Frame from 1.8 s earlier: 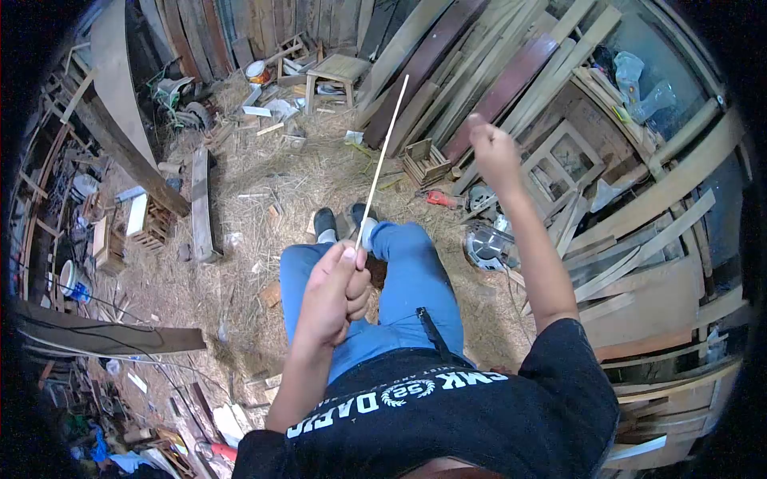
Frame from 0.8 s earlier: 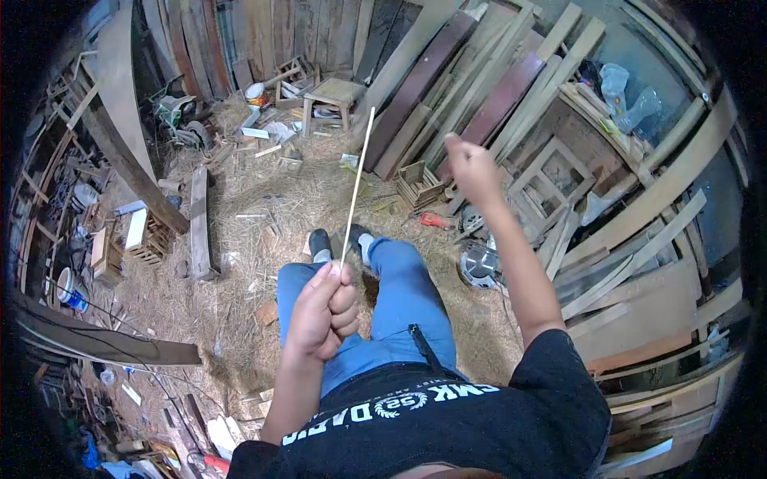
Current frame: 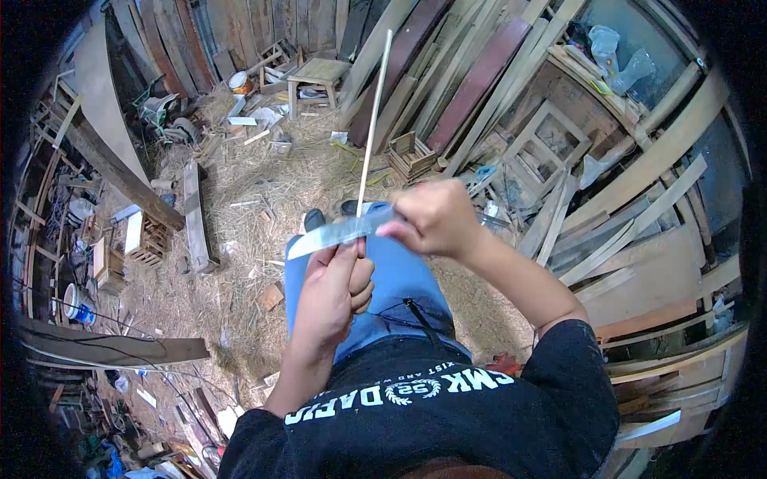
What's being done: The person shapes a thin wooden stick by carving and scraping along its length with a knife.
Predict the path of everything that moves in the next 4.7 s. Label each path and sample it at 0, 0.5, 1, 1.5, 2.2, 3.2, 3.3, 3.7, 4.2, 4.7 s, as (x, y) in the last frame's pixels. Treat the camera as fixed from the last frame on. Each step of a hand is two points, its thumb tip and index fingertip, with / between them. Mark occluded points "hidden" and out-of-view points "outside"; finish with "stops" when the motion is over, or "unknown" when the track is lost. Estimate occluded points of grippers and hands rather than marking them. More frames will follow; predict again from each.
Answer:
thin wooden stick: (373, 126) (344, 141) (338, 171) (319, 136) (324, 167) (306, 194) (301, 193) (297, 197) (314, 173) (332, 204)
knife with black handle: (360, 226) (346, 207) (401, 95) (309, 226) (318, 207) (325, 190) (333, 161) (382, 116) (309, 221) (406, 135)
left hand: (351, 236)/(360, 248) (330, 241)/(343, 253) (310, 273)/(321, 280) (307, 240)/(318, 237) (306, 261)/(319, 273) (298, 269)/(308, 281) (291, 265)/(301, 276) (283, 275)/(291, 286) (294, 249)/(307, 258) (306, 280)/(316, 287)
right hand: (379, 229)/(404, 217) (367, 214)/(397, 209) (413, 109)/(425, 138) (328, 234)/(362, 227) (341, 215)/(372, 217) (337, 194)/(370, 191) (346, 164)/(376, 172) (390, 123)/(401, 147) (316, 233)/(347, 229) (416, 143)/(410, 176)

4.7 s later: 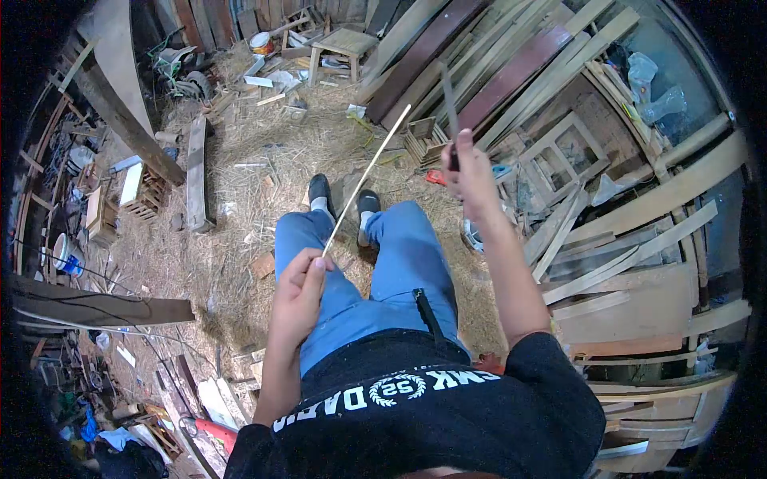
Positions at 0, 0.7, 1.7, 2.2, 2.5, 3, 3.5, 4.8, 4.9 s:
thin wooden stick: (363, 180) (388, 179) (380, 148) (376, 152) (374, 161) (390, 164) (464, 173) (233, 287) (223, 302)
knife with black handle: (453, 120) (445, 113) (371, 191) (362, 189) (396, 173) (449, 150) (494, 133) (225, 208) (206, 231)
left hand: (322, 259)/(332, 269) (348, 222)/(367, 226) (367, 197)/(375, 204) (364, 202)/(372, 206) (360, 209)/(368, 215) (378, 216)/(384, 221) (449, 207)/(449, 218) (241, 345)/(237, 343) (232, 355)/(229, 354)
right hand: (463, 130)/(448, 164) (412, 146)/(402, 150) (389, 191)/(420, 190) (381, 196)/(410, 195) (443, 115)/(446, 130) (419, 155)/(438, 165) (496, 156)/(484, 182) (228, 239)/(242, 238) (214, 262)/(226, 262)

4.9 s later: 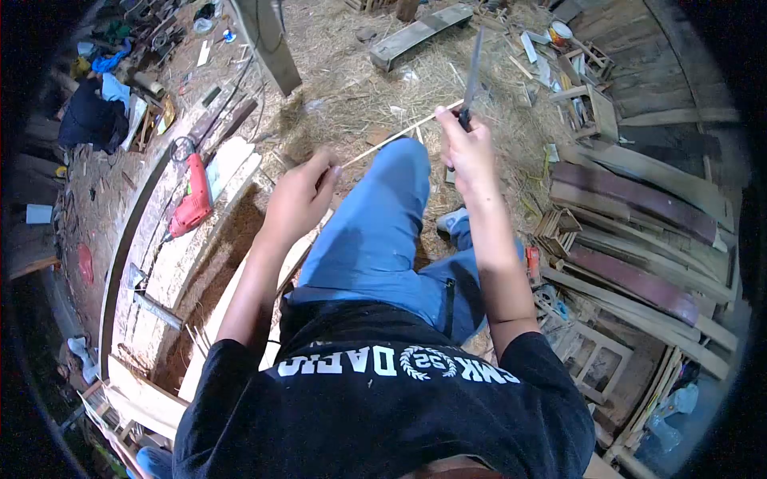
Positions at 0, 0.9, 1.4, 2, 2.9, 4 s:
knife with black handle: (470, 89) (274, 111) (259, 107) (257, 103) (245, 107) (248, 104)
left hand: (337, 171)/(333, 166) (212, 154)/(212, 155) (199, 137)/(197, 135) (197, 139)/(196, 130) (199, 139)/(197, 138) (199, 140)/(198, 139)
right hand: (439, 109)/(444, 123) (274, 122)/(278, 131) (262, 113)/(266, 120) (260, 108)/(265, 117) (252, 108)/(260, 117) (253, 108)/(260, 118)

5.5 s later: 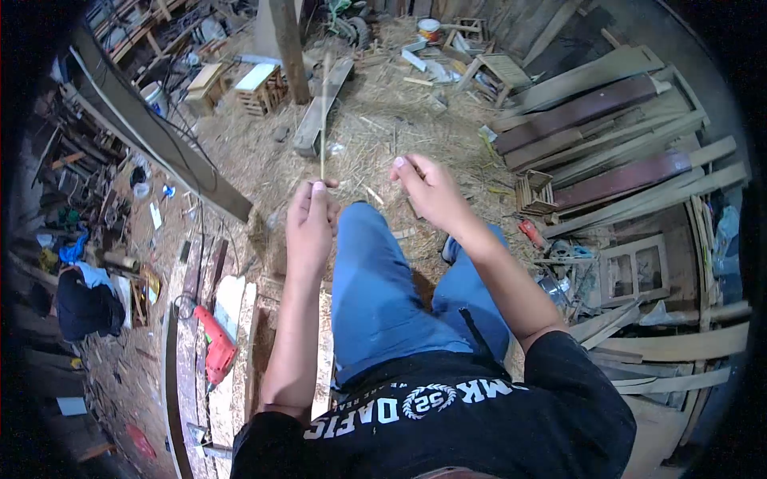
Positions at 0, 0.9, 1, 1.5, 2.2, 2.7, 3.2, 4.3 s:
thin wooden stick: (324, 122) (482, 150) (474, 151) (468, 163) (463, 192) (466, 205) (424, 229) (483, 245)
knife with black handle: hidden (525, 127) (516, 140) (510, 131) (509, 120) (508, 135) (444, 207) (497, 176)
left hand: (318, 182)/(332, 188) (454, 218)/(456, 221) (444, 218)/(446, 220) (434, 235)/(436, 240) (432, 254)/(433, 255) (439, 251)/(435, 255) (422, 244)/(427, 250) (463, 278)/(470, 289)
right hand: (397, 163)/(397, 178) (527, 151)/(523, 161) (525, 157)/(519, 160) (508, 150)/(508, 161) (516, 135)/(504, 161) (486, 161)/(483, 171) (456, 220)/(448, 231) (506, 199)/(513, 210)

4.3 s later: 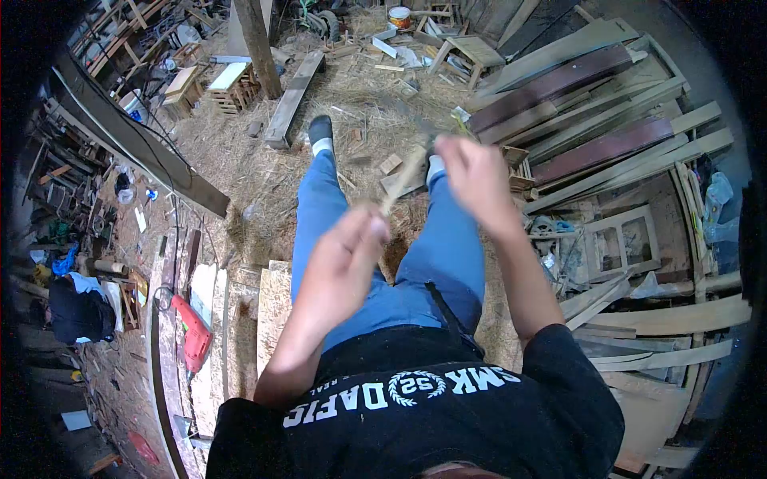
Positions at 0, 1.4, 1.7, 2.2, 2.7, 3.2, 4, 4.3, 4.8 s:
thin wooden stick: (397, 192) (368, 155) (378, 162) (385, 153) (394, 147) (381, 134) (368, 145) (386, 138) (363, 158)
knife with black handle: (422, 128) (361, 185) (366, 188) (374, 194) (390, 166) (381, 163) (380, 167) (380, 169) hidden
left hand: (378, 227)/(387, 240) (356, 189)/(371, 202) (366, 193)/(376, 205) (375, 183)/(385, 194) (380, 182)/(389, 191) (369, 165)/(378, 175) (355, 175)/(365, 190) (370, 176)/(380, 186) (352, 193)/(361, 203)
right hand: (431, 148)/(448, 163) (376, 190)/(405, 187) (436, 129)/(435, 137) (390, 192)/(415, 188) (404, 174)/(417, 172) (393, 169)/(412, 153) (496, 103)/(495, 128) (398, 172)/(417, 179) (453, 122)/(459, 147)

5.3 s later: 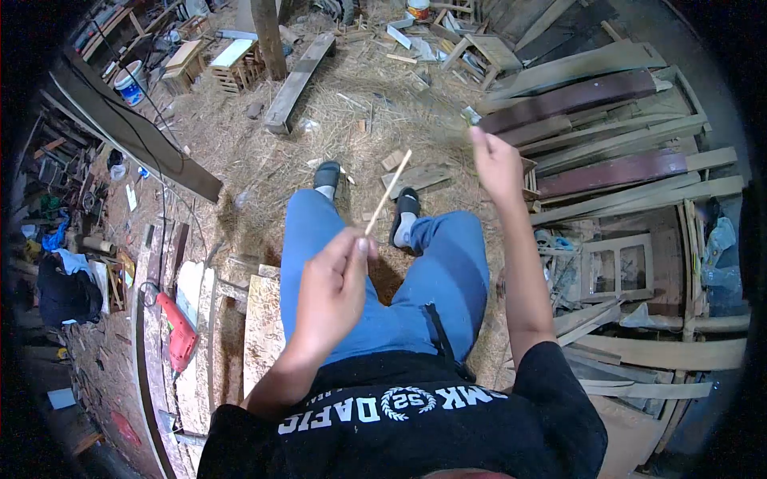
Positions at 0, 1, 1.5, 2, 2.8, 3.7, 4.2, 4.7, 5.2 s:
thin wooden stick: (385, 199) (397, 188) (389, 197) (405, 204) (382, 195) (360, 195) (361, 194) (360, 175) (367, 186)
knife with black handle: hidden (380, 221) (435, 170) (459, 139) hidden (394, 172) (383, 181) (372, 190) (386, 179)
left hand: (364, 243)/(371, 257) (373, 233)/(383, 252) (370, 233)/(379, 254) (382, 248)/(390, 267) (366, 233)/(371, 243) (346, 232)/(351, 244) (347, 229)/(354, 242) (348, 212)/(355, 221) (353, 218)/(358, 225)
right hand: (472, 132)/(476, 152) (401, 235)/(419, 222) (445, 190)/(455, 203) (459, 161)/(465, 178) (443, 173)/(444, 191) (406, 184)/(434, 194) (430, 163)/(430, 181) (381, 203)/(410, 209) (395, 189)/(417, 200)

